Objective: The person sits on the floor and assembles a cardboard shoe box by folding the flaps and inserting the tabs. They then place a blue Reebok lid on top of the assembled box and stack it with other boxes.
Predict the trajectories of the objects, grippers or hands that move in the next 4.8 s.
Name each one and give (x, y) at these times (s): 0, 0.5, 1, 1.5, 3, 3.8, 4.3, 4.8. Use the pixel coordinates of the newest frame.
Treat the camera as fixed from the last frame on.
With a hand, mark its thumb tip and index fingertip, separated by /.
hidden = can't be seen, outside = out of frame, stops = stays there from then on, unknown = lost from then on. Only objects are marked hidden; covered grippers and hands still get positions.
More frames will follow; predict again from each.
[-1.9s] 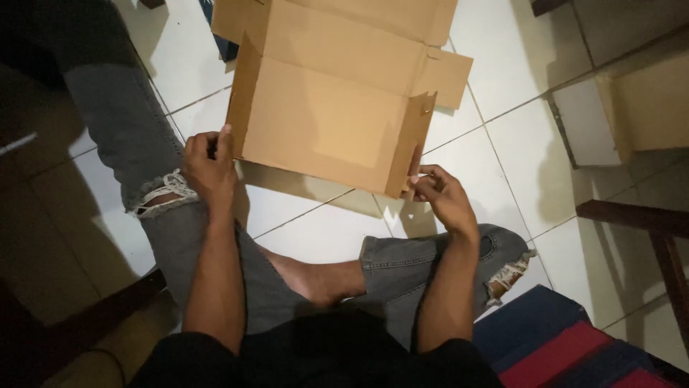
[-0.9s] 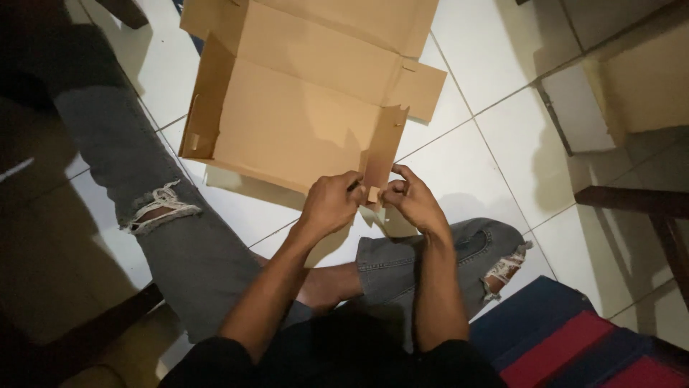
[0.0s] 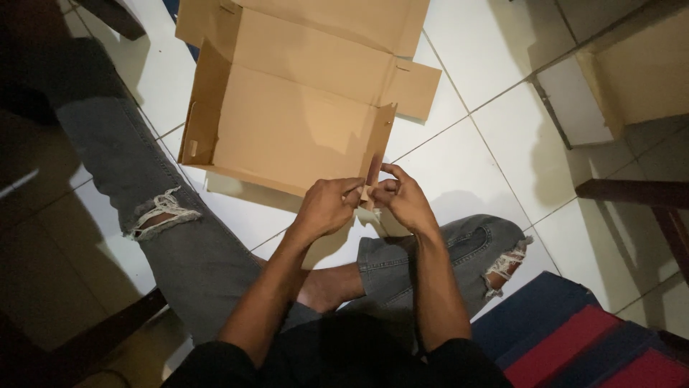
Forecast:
cardboard Reebok shoe box: (308, 84) (304, 84) (303, 83) (303, 84) (300, 84) (302, 85) (327, 79) (331, 83)
left hand: (355, 194)/(366, 180) (351, 197)/(365, 185) (356, 200)/(363, 186) (360, 203)/(364, 192) (348, 210)/(348, 207) (356, 208)/(355, 204) (272, 157)/(258, 144) (279, 182)/(270, 172)
right hand: (375, 194)/(378, 168) (370, 189)/(373, 169) (366, 191)/(371, 168) (368, 190)/(374, 169) (363, 187)/(366, 171) (365, 184)/(365, 174) (427, 151)/(434, 151) (436, 151)/(443, 150)

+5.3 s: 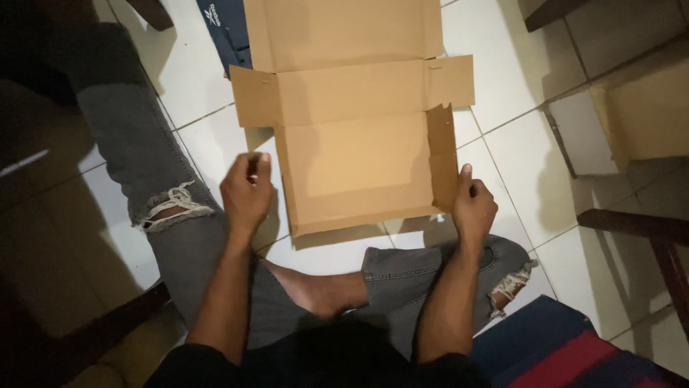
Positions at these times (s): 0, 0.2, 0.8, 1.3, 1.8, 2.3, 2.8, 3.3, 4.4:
cardboard Reebok shoe box: (355, 110) (343, 113) (340, 107) (339, 103) (339, 105) (341, 103) (341, 106) (343, 105) (342, 115)
left hand: (265, 155)/(263, 157) (235, 135)/(221, 128) (224, 114)/(220, 101) (252, 108)/(244, 94) (270, 117)/(258, 94) (262, 91)/(261, 90) (263, 101)/(264, 99) (262, 139)/(258, 138) (278, 161)/(273, 161)
right hand: (467, 168)/(459, 188) (454, 169)/(442, 190) (464, 121)/(476, 119) (451, 112)/(455, 106) (416, 128)/(428, 106) (431, 114)/(431, 110) (430, 120)/(433, 104) (448, 109)/(448, 100) (428, 143)/(427, 123)

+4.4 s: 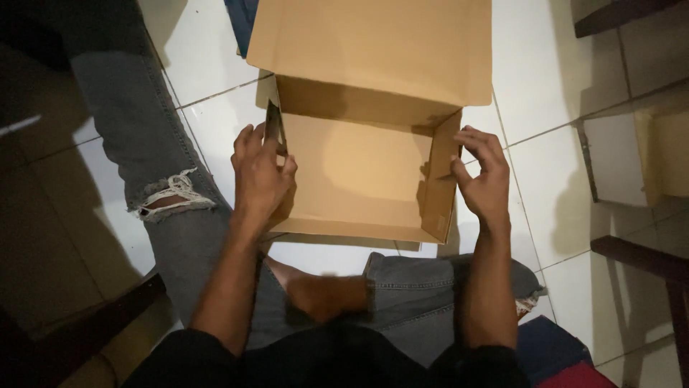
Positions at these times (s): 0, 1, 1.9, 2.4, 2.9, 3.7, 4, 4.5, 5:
cardboard Reebok shoe box: (364, 116) (397, 139) (398, 148) stops
left hand: (288, 158)/(283, 157) (326, 192)/(320, 184) (329, 177)/(323, 176) (319, 177)/(322, 173) (322, 178)/(326, 174) (325, 176)/(324, 173) (323, 176)/(323, 172) (328, 178)/(325, 169) (330, 178)/(325, 169)
right hand: (453, 158)/(455, 137) (329, 178)/(333, 157) (333, 185)/(338, 163) (339, 183)/(339, 163) (337, 184)/(338, 163) (333, 187)/(335, 161) stops

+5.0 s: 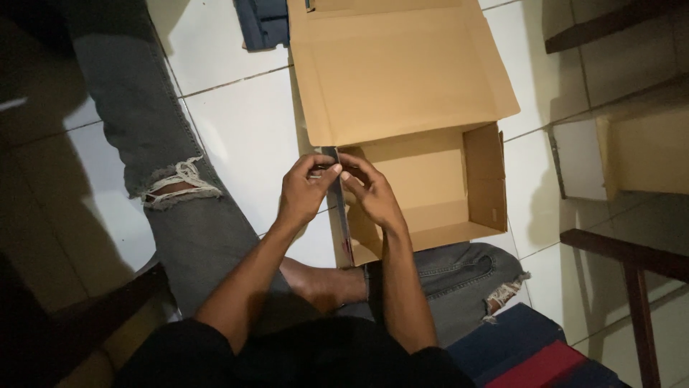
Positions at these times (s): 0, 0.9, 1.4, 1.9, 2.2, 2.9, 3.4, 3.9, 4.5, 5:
cardboard Reebok shoe box: (403, 140) (375, 115) (373, 119) stops
left hand: (340, 167)/(332, 160) (284, 106)/(288, 97) (288, 95)/(282, 71) (443, 192)/(439, 174) (438, 184)/(436, 169) (428, 179)/(431, 164) (426, 179)/(432, 164) (428, 182)/(432, 166) (434, 184)/(436, 167) (425, 177)/(431, 165)
right hand: (342, 175)/(340, 153) (480, 163)/(477, 162) (440, 174)/(443, 164) (439, 171)/(444, 160) (440, 171)/(442, 160) (442, 181)/(441, 167) (438, 173)/(440, 161) (436, 173)/(439, 160) (433, 173)/(437, 159) (442, 169)/(438, 159)

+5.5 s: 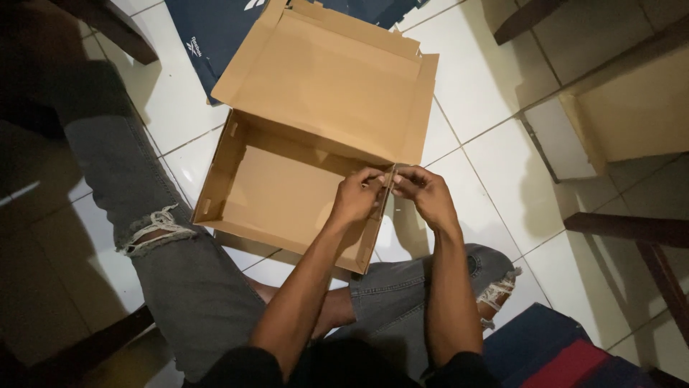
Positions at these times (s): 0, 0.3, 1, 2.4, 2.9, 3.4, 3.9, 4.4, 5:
cardboard Reebok shoe box: (314, 141) (315, 141) (312, 141) (314, 142) (302, 132) (313, 129) (321, 128) (329, 125) (350, 135)
left hand: (384, 179)/(385, 174) (385, 180)/(384, 176) (380, 178)/(382, 174) (382, 214)/(384, 180) (380, 192)/(380, 172) (407, 194)/(396, 161) (307, 155)/(311, 146) (248, 157)/(230, 145) (265, 138)/(262, 147)
right hand: (390, 178)/(392, 170) (391, 176)/(393, 170) (392, 171)/(390, 171) (384, 167)/(391, 167) (383, 174)/(381, 168) (395, 162)/(389, 169) (384, 192)/(401, 167) (412, 175)/(419, 162) (447, 164)/(448, 156)

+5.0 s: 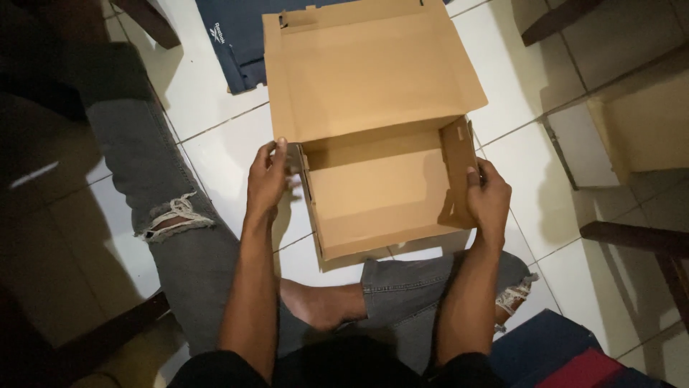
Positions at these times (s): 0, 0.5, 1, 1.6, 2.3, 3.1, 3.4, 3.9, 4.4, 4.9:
cardboard Reebok shoe box: (377, 134) (376, 135) (369, 136) (360, 125) (367, 117) (390, 159) (369, 110) (354, 114) (342, 86) (367, 94)
left hand: (295, 133)/(287, 141) (290, 133)/(281, 116) (286, 145)/(272, 123) (282, 138)/(265, 120) (279, 140)/(271, 119) (281, 138)/(274, 117) (275, 130)/(278, 122) (277, 157)/(275, 146) (313, 163)/(314, 149) (355, 184)/(364, 193)
right hand: (472, 168)/(473, 159) (471, 168)/(472, 157) (462, 181)/(481, 178) (483, 171)/(487, 167) (485, 165)/(486, 164) (482, 164)/(485, 157) (482, 162)/(495, 154) (452, 182)/(463, 174) (453, 153)/(471, 137) (472, 149)/(486, 153)

